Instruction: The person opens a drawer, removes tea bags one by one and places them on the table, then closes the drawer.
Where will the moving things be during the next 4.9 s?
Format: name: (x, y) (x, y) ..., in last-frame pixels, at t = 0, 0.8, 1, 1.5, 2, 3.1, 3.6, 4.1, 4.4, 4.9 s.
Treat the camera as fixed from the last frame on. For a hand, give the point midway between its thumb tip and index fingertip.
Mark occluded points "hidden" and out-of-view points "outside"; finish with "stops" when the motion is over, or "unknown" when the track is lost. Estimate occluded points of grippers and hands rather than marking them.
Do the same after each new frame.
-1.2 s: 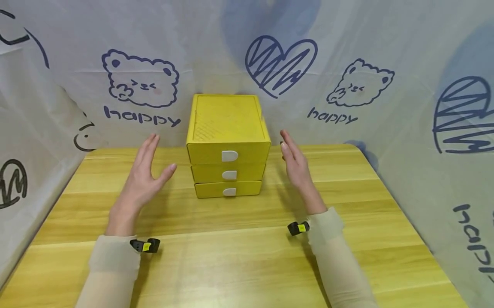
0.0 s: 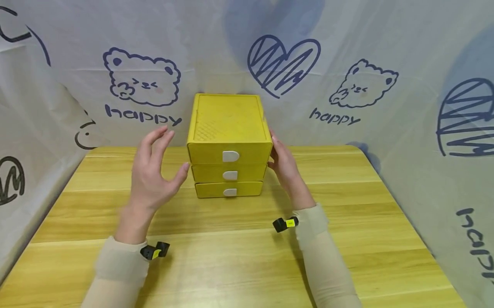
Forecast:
yellow plastic drawer with white handle: (230, 154) (230, 154) (230, 154) (229, 154) (229, 154) (230, 159) (229, 165) (230, 172) (230, 176) (230, 180)
left hand: (185, 148) (237, 157) (239, 156) (237, 155) (236, 156) (237, 164) (236, 172) (237, 183) (238, 189) (239, 197)

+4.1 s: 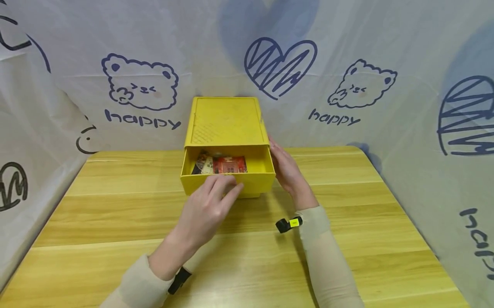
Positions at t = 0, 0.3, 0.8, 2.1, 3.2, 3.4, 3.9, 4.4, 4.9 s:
red and black tea bag packet: (230, 166) (230, 166) (230, 166) (230, 166) (234, 180) (234, 179) (236, 179) (235, 176) (236, 172)
left hand: (235, 185) (236, 191) (236, 199) (240, 178) (234, 185) (233, 187) (228, 187) (228, 185) (229, 181)

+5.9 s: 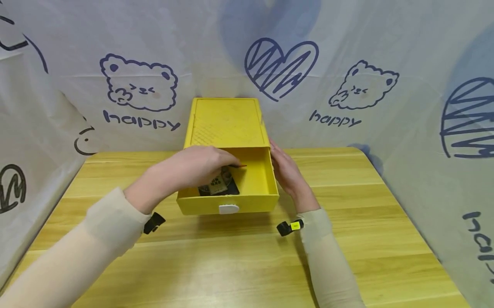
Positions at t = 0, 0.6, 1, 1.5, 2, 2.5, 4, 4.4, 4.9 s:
red and black tea bag packet: (233, 166) (220, 160) (213, 157) (175, 142) (152, 140) (149, 147) (149, 156) (150, 161) (148, 162)
left hand: (231, 166) (223, 163) (217, 157) (182, 139) (159, 137) (154, 146) (151, 157) (152, 159) (154, 164)

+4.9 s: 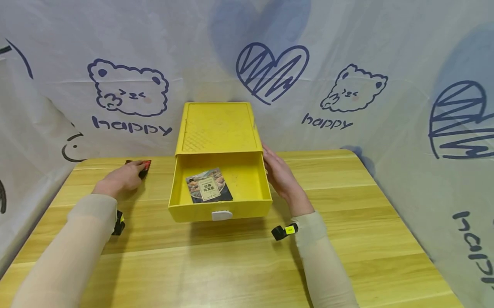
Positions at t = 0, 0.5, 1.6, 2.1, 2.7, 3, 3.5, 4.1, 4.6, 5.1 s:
left hand: (145, 169) (149, 170) (154, 161) (158, 155) (167, 150) (173, 151) (193, 155) (214, 178) (217, 191) (218, 192)

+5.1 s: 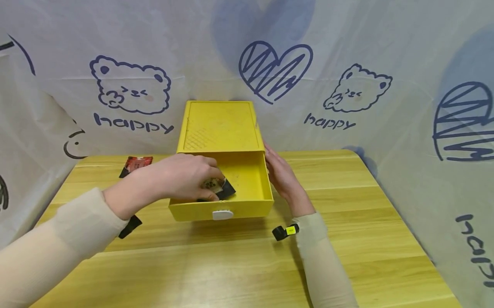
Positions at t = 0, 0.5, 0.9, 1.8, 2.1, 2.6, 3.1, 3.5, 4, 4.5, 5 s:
beige and black tea bag packet: (215, 186) (213, 185) (211, 183) (209, 181) (209, 177) (212, 175) (208, 171) (203, 165) (181, 155) (155, 150) (146, 158)
left hand: (219, 191) (218, 190) (216, 187) (213, 184) (214, 179) (211, 177) (207, 173) (200, 167) (179, 156) (161, 151) (155, 156)

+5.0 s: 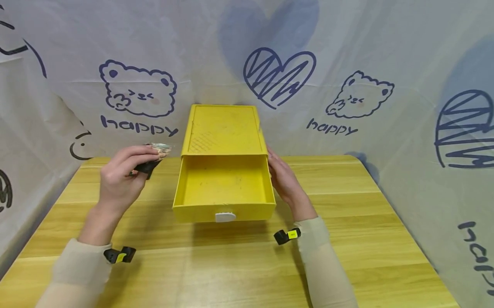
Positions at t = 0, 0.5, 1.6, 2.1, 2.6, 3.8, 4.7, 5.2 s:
beige and black tea bag packet: (151, 160) (153, 167) (163, 162) (166, 160) (169, 165) (169, 170) stops
left hand: (160, 158) (162, 163) (169, 162) (170, 159) (169, 162) (171, 172) (174, 166) (172, 150)

